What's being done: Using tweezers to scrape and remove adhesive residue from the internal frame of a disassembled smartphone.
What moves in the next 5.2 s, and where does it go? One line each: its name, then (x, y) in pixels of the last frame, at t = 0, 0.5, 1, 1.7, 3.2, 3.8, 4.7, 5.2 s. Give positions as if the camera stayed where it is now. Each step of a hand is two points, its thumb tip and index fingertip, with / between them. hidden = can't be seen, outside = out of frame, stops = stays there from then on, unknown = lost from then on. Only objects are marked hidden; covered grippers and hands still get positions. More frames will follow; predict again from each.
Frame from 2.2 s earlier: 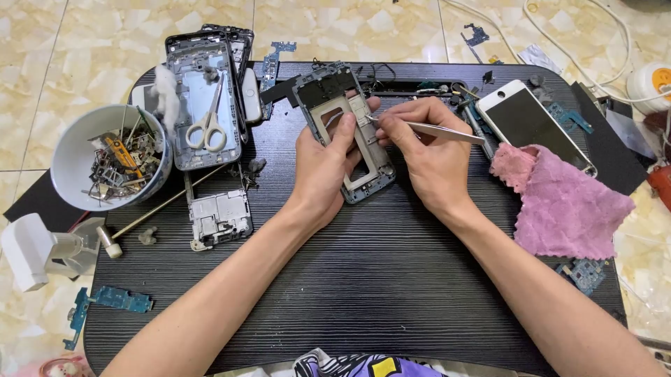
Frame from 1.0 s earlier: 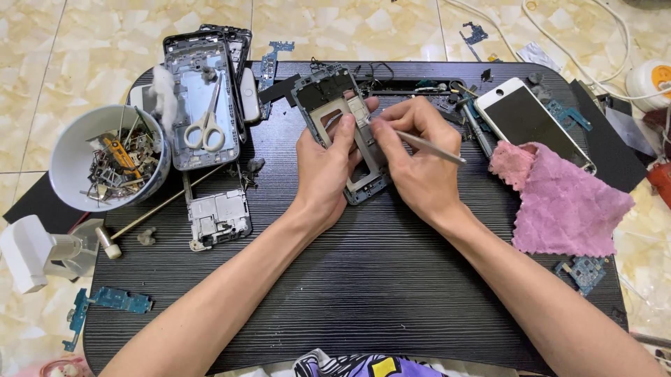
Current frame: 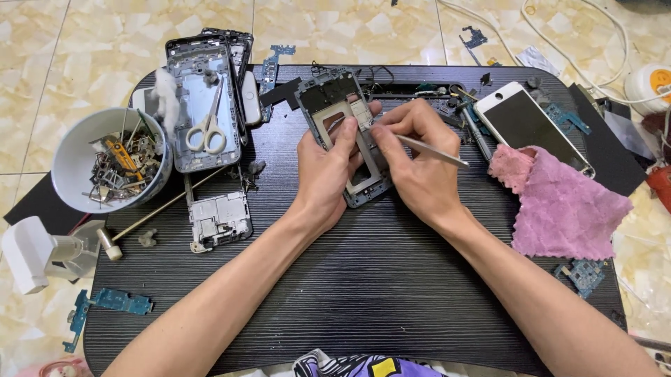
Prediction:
metal tweezers: (419, 147) (416, 149) (420, 146) (416, 150) (422, 146) (419, 151) (396, 173) (402, 173)
right hand: (374, 125)/(385, 138) (372, 127)/(384, 140) (372, 123)/(384, 137) (373, 126)/(385, 141) (374, 125)/(385, 138) (376, 131)/(385, 127) (367, 137)/(371, 151) (370, 134)/(376, 151)

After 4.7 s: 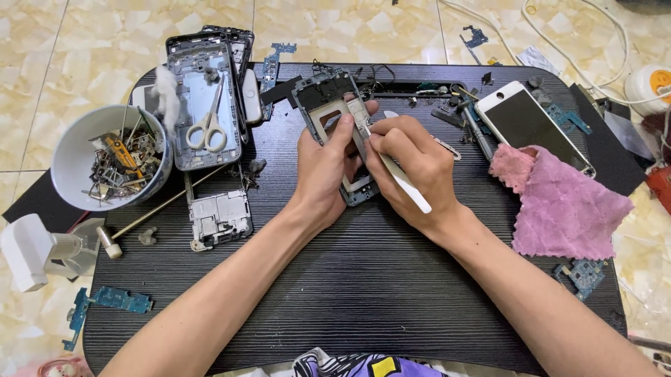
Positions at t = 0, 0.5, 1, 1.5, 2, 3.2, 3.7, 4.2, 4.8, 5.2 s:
metal tweezers: (396, 172) (401, 172) (408, 168) (403, 172) (405, 168) (405, 171) (418, 151) (416, 148) (419, 153) (425, 147)
left hand: (347, 118)/(353, 95) (347, 120)/(352, 98) (348, 118)/(353, 95) (346, 119)/(351, 97) (346, 119)/(351, 97) (346, 120)/(351, 99) (343, 115)/(350, 96) (350, 120)/(361, 102) (356, 122)/(361, 104) (369, 130)/(369, 106)
right hand: (367, 135)/(371, 150) (370, 133)/(376, 150) (373, 129)/(379, 144) (369, 133)/(375, 148) (372, 129)/(380, 146) (369, 133)/(375, 147) (375, 124)/(387, 126) (377, 128)/(383, 122) (378, 129)/(384, 123) (388, 125)/(398, 128)

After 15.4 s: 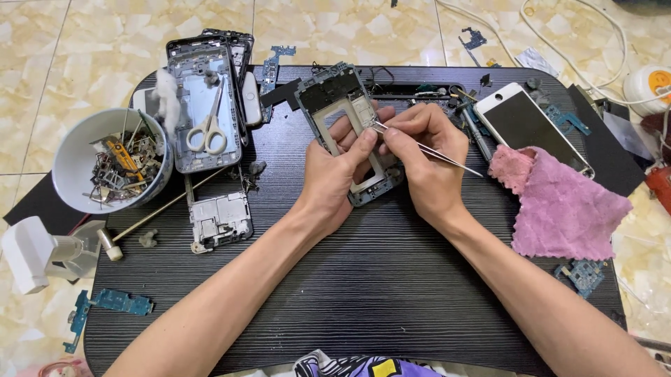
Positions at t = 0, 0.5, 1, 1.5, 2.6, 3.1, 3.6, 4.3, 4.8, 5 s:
left hand: (371, 132)/(371, 106) (373, 133)/(372, 106) (373, 133)/(372, 106) (373, 132)/(373, 105) (353, 119)/(370, 108) stops

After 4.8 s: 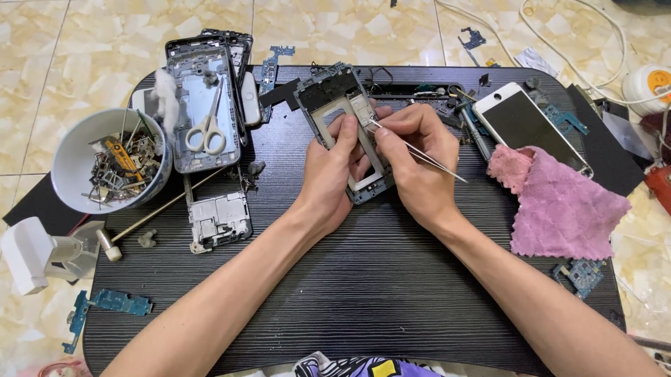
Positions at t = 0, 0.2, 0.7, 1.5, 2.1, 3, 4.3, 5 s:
grey smartphone midframe with cutouts: (346, 134) (346, 135) (345, 135) (346, 135) (346, 135) (341, 134) (314, 125) (314, 126)
metal tweezers: (418, 152) (421, 150) (420, 150) (417, 152) (419, 152) (426, 151) (390, 121) (388, 111)
left hand: (349, 116)/(369, 106) (349, 117)/(369, 106) (349, 117)/(370, 108) (349, 117)/(370, 107) (350, 117)/(369, 106) (347, 117)/(355, 106) (265, 102)/(317, 86) (267, 101)/(316, 87)
right hand: (379, 128)/(388, 131) (385, 127)/(392, 131) (381, 128)/(390, 132) (381, 129)/(390, 132) (382, 130)/(389, 131) (388, 124)/(392, 129) (394, 125)/(383, 109) (396, 124)/(393, 124)

